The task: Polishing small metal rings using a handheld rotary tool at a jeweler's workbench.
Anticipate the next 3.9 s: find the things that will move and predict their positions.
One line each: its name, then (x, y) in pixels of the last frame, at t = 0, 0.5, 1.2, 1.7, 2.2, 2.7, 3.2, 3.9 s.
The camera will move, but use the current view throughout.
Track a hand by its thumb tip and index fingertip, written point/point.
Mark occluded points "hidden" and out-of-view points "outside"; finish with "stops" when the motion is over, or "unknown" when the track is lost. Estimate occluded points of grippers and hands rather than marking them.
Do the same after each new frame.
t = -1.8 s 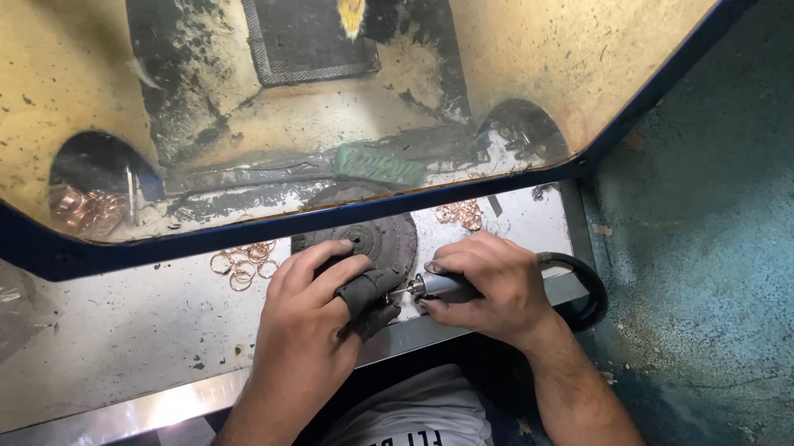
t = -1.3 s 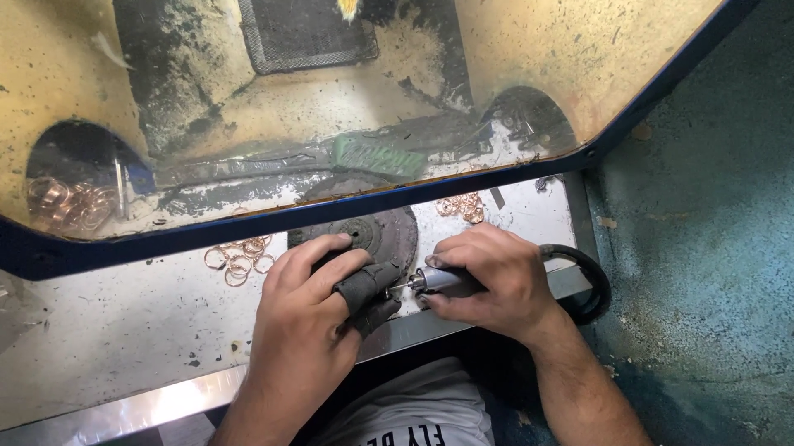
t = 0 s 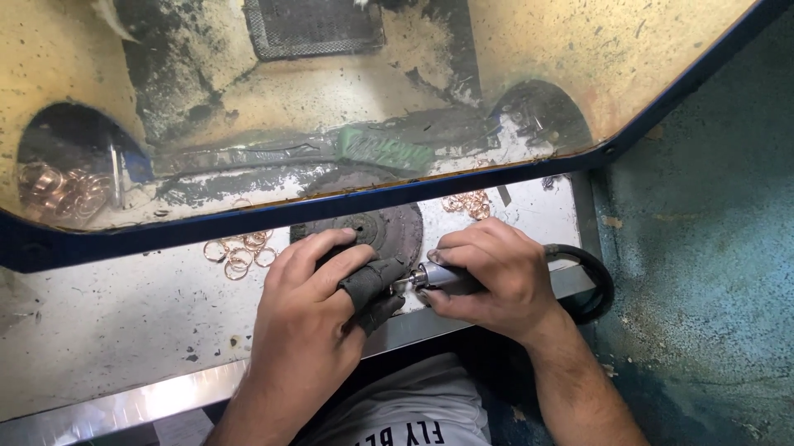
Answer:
grey handheld rotary tool: (445, 275) (448, 275) (458, 278) (486, 253) (486, 253) (486, 251) (491, 255) (492, 257)
small copper-coloured ring: (392, 289) (391, 289) (393, 288) (396, 287) (395, 286) (400, 285) (347, 289) hidden
left hand: (388, 301)/(379, 270) (360, 314)/(378, 275) (356, 319)/(366, 288) (356, 324)/(359, 306) (384, 305)/(367, 288) (363, 314)/(355, 303) (349, 305)/(320, 280) (250, 268)/(229, 232)
right hand: (422, 289)/(438, 259) (424, 290)/(442, 258) (430, 290)/(448, 257) (454, 263)/(491, 237) (453, 263)/(492, 237) (458, 256)/(493, 240) stops

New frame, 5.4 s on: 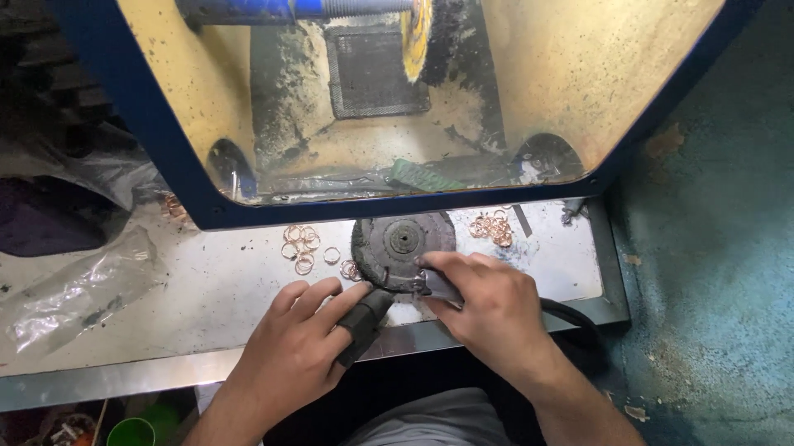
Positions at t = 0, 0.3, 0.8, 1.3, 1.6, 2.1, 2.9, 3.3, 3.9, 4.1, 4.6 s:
grey handheld rotary tool: (444, 287) (471, 281) (473, 307) (525, 292) (558, 267) (540, 207) (528, 209) (458, 266) (468, 256) (467, 275) (457, 271)
left hand: (333, 349)/(340, 338) (330, 342)/(327, 338) (306, 339)/(311, 311) (331, 344)/(332, 287) (354, 309)/(323, 225) (300, 304)/(317, 247) (434, 355)/(411, 340) (406, 356)/(387, 342) (373, 358)/(366, 356) (403, 349)/(418, 309) (387, 346)/(398, 327)
right hand: (420, 297)/(428, 260) (459, 284)/(459, 254) (454, 309)/(462, 281) (505, 300)/(514, 268) (530, 274)/(549, 250) (522, 202)/(537, 167) (509, 207)/(519, 178) (450, 275)/(443, 259) (471, 278)/(451, 236) (477, 294)/(449, 268) (442, 292)/(442, 266)

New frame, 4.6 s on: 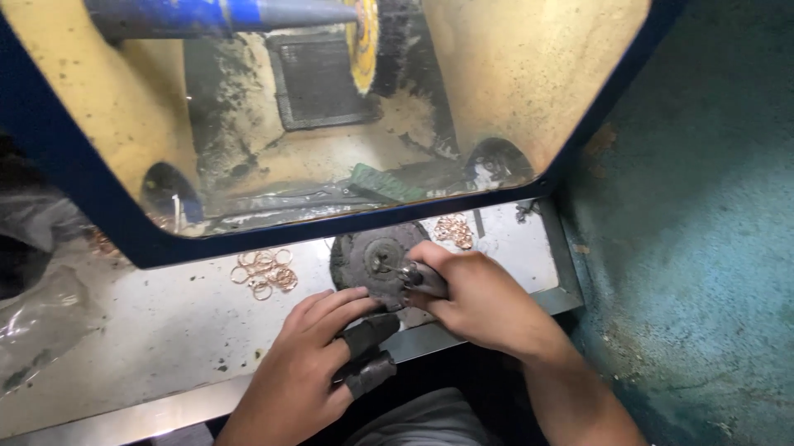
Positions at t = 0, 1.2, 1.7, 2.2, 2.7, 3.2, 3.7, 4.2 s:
grey handheld rotary tool: (424, 279) (444, 281) (436, 294) (462, 260) (453, 227) (426, 193) (452, 243) (445, 282)
green polishing compound bar: (387, 186) (387, 186) (387, 186) (387, 186) (387, 186) (381, 190) (400, 199) (400, 199)
small copper-coloured ring: (406, 301) (407, 306) (402, 307) (404, 305) (400, 308) (387, 316) (387, 320) (397, 312)
left hand: (361, 364)/(370, 343) (394, 317)/(403, 289) (383, 328)/(374, 320) (384, 328)/(382, 317) (377, 333)/(375, 317) (387, 331)/(377, 309) (396, 332)/(382, 309) (368, 340)/(371, 320)
right hand: (411, 301)/(409, 275) (412, 309)/(440, 263) (414, 308)/(426, 269) (447, 265)/(468, 244) (435, 229)/(454, 208) (401, 199)/(429, 173) (418, 266)/(467, 235) (409, 314)/(446, 263)

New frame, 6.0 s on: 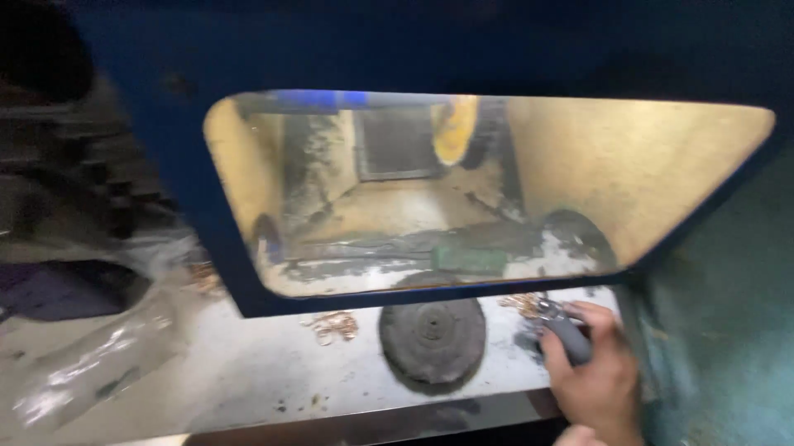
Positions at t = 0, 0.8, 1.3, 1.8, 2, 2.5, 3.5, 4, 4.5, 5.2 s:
grey handheld rotary tool: (566, 334) (569, 338) (529, 373) (520, 372) stops
right hand: (553, 334)/(578, 310) (557, 341)/(570, 319) (500, 378)/(522, 353) (495, 379)/(512, 352) stops

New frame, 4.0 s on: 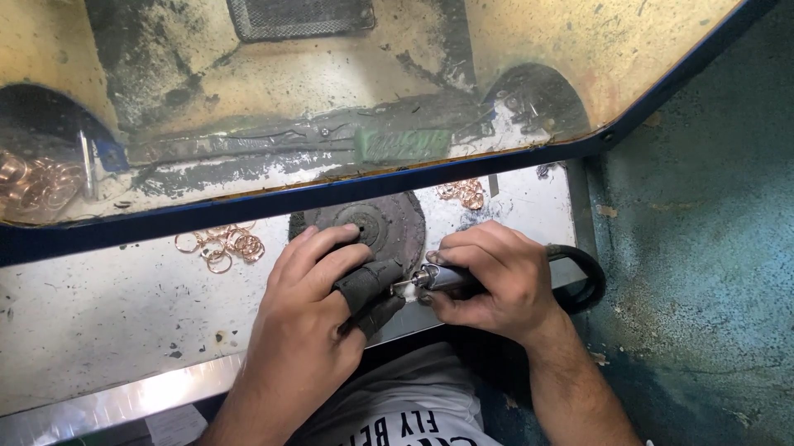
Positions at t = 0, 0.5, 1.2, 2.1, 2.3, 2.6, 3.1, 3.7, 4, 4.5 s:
grey handheld rotary tool: (447, 278) (447, 278) (448, 278) (450, 280) (451, 279) (451, 279) (452, 280) (450, 280) (465, 282) (496, 256)
left hand: (347, 316)/(367, 292) (369, 304)/(382, 278) (364, 308)/(375, 283) (364, 309)/(379, 277) (354, 313)/(372, 289) (383, 302)/(383, 278) (361, 312)/(368, 295) (359, 310)/(371, 292) (382, 304)/(374, 288) (367, 316)/(363, 299)
right hand: (424, 290)/(443, 257) (423, 290)/(442, 257) (422, 286)/(441, 256) (425, 289)/(444, 259) (426, 287)/(443, 256) (426, 289)/(442, 255) (426, 289)/(444, 258) (423, 290)/(444, 259) (434, 288)/(458, 255) (461, 266)/(498, 238)

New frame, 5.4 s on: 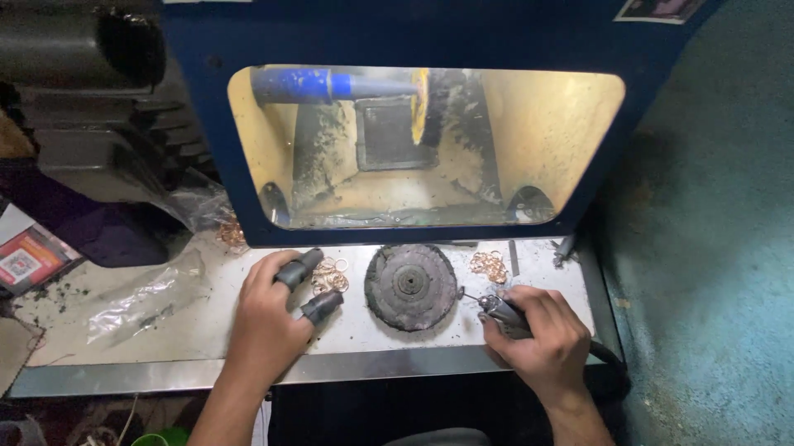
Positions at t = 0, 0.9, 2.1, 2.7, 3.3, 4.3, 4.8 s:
grey handheld rotary tool: (509, 313) (508, 258) (459, 295) (475, 297) (496, 272) (511, 271) (474, 321)
left hand: (331, 302)/(303, 266) (324, 316)/(294, 271) (415, 357)/(394, 318) (420, 336)/(420, 309) (427, 337)/(420, 317) (417, 337)/(420, 316) (421, 331)/(425, 306)
right hand: (489, 311)/(507, 300) (491, 261)/(502, 239) (433, 317)/(445, 272) (436, 326)/(465, 274) (478, 275)/(508, 272) (500, 278)/(510, 260) (452, 328)/(470, 305)

